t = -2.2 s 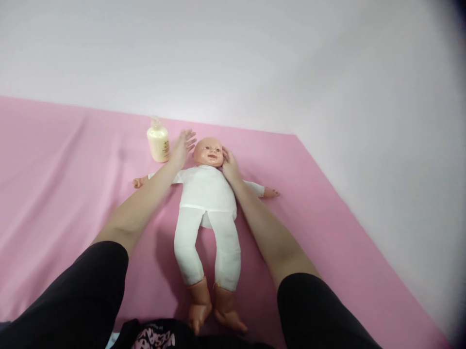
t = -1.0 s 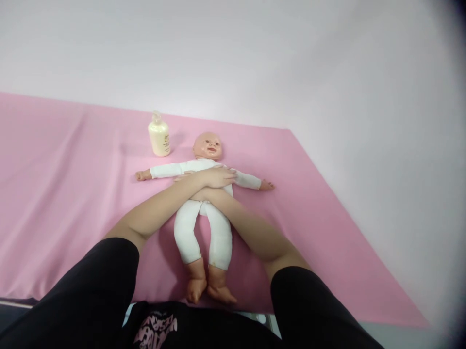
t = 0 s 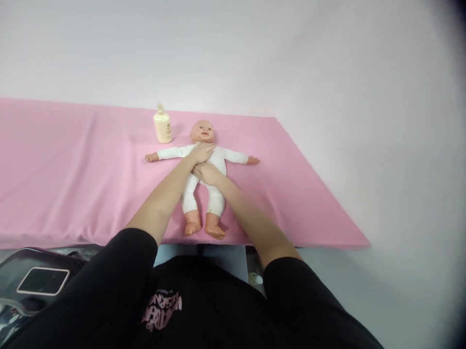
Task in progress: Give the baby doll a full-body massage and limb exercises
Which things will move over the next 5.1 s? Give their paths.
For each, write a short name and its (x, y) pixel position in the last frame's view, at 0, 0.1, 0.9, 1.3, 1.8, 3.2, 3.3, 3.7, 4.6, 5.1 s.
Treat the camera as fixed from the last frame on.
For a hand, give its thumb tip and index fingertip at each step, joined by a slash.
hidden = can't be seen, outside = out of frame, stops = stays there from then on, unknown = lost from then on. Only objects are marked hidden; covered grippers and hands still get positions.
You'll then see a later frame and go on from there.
left hand: (213, 151)/(216, 146) (211, 151)/(215, 146) (211, 169)/(218, 165) (204, 160)/(212, 161) (182, 154)/(182, 148) (213, 164)/(211, 153) (226, 180)/(225, 164) (229, 181)/(235, 171) (196, 156)/(199, 148) (170, 150)/(170, 149)
right hand: (191, 170)/(190, 173) (193, 170)/(190, 174) (200, 158)/(193, 156) (206, 151)/(205, 146) (229, 151)/(231, 150) (216, 149)/(218, 146) (217, 149)/(217, 146) (216, 150)/(217, 146) (214, 152)/(212, 146) (242, 152)/(241, 153)

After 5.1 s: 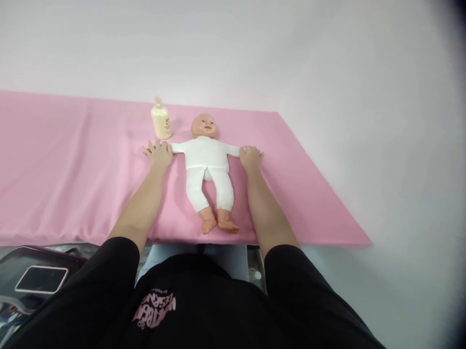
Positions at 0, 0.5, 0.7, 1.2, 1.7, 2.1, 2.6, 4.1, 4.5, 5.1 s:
left hand: (169, 146)/(169, 144) (148, 139)/(138, 136) unknown
right hand: (243, 148)/(242, 149) (258, 143)/(264, 140) (258, 140)/(254, 139) (256, 141)/(265, 135) (217, 154)/(209, 145) (241, 140)/(247, 129) (235, 145)/(244, 130) (218, 153)/(216, 141) (234, 144)/(247, 128) (235, 144)/(245, 131)

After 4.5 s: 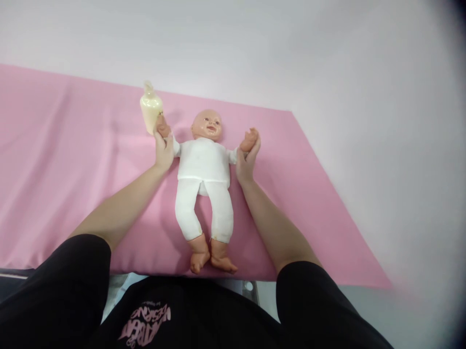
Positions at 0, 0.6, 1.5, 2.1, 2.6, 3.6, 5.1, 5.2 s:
right hand: (238, 149)/(256, 131) (239, 149)/(254, 134) (243, 146)/(261, 131) (235, 147)/(251, 129) (236, 148)/(254, 132) (238, 154)/(258, 139) (228, 152)/(232, 137) (223, 156)/(219, 142)

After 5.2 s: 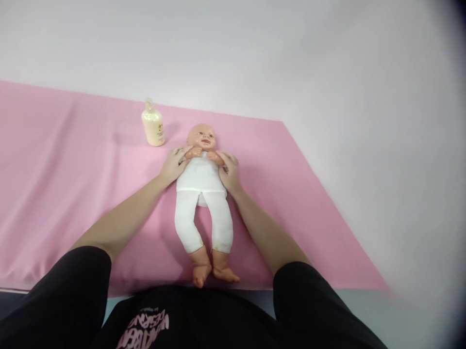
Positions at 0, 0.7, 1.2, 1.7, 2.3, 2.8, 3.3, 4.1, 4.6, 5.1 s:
left hand: (190, 160)/(191, 147) (148, 143)/(149, 139) (191, 159)/(189, 143) (167, 143)/(161, 134) (180, 151)/(174, 137) (192, 160)/(190, 146) (154, 138)/(158, 134) (179, 149)/(173, 135) (152, 141)/(153, 140) (194, 162)/(195, 149)
right hand: (221, 165)/(217, 152) (253, 160)/(258, 152) (221, 165)/(222, 151) (233, 158)/(243, 144) (232, 160)/(240, 146) (221, 166)/(222, 151) (247, 159)/(254, 150) (226, 160)/(231, 146) (246, 157)/(253, 148) (219, 167)/(214, 156)

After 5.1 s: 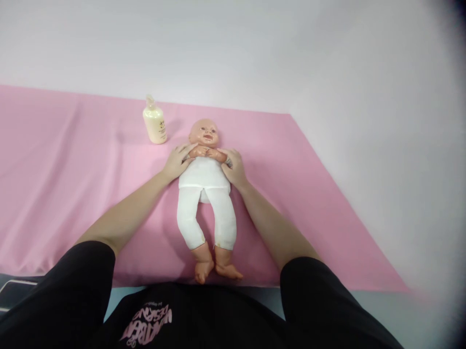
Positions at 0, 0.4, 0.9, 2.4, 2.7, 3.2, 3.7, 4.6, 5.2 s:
left hand: (196, 158)/(197, 145) (176, 141)/(168, 130) (166, 135)/(161, 132) (190, 152)/(187, 138) (197, 158)/(196, 146) (162, 136)/(162, 136) (187, 151)/(188, 138) (155, 138)/(161, 134) (195, 157)/(196, 144)
right hand: (222, 163)/(217, 152) (235, 153)/(243, 138) (245, 151)/(257, 138) (224, 159)/(226, 145) (221, 164)/(217, 152) (247, 151)/(256, 140) (225, 160)/(225, 147) (248, 150)/(254, 140) (224, 164)/(218, 151)

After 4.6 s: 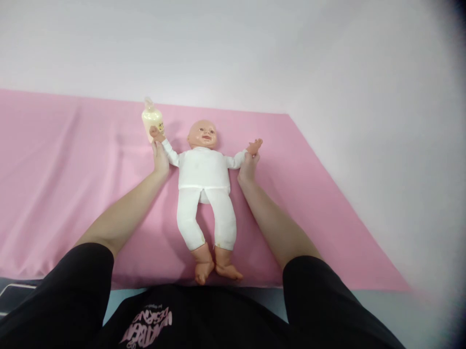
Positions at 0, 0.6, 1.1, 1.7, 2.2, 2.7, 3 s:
left hand: (154, 139)/(160, 136) (194, 157)/(195, 145) (156, 138)/(160, 137) (179, 147)/(178, 136) (185, 150)/(184, 137) (153, 138)/(161, 136) (172, 144)/(170, 134)
right hand: (247, 151)/(252, 140) (223, 164)/(217, 152) (240, 152)/(247, 140) (231, 155)/(235, 142) (225, 159)/(226, 146) (245, 151)/(249, 139) (233, 154)/(238, 141)

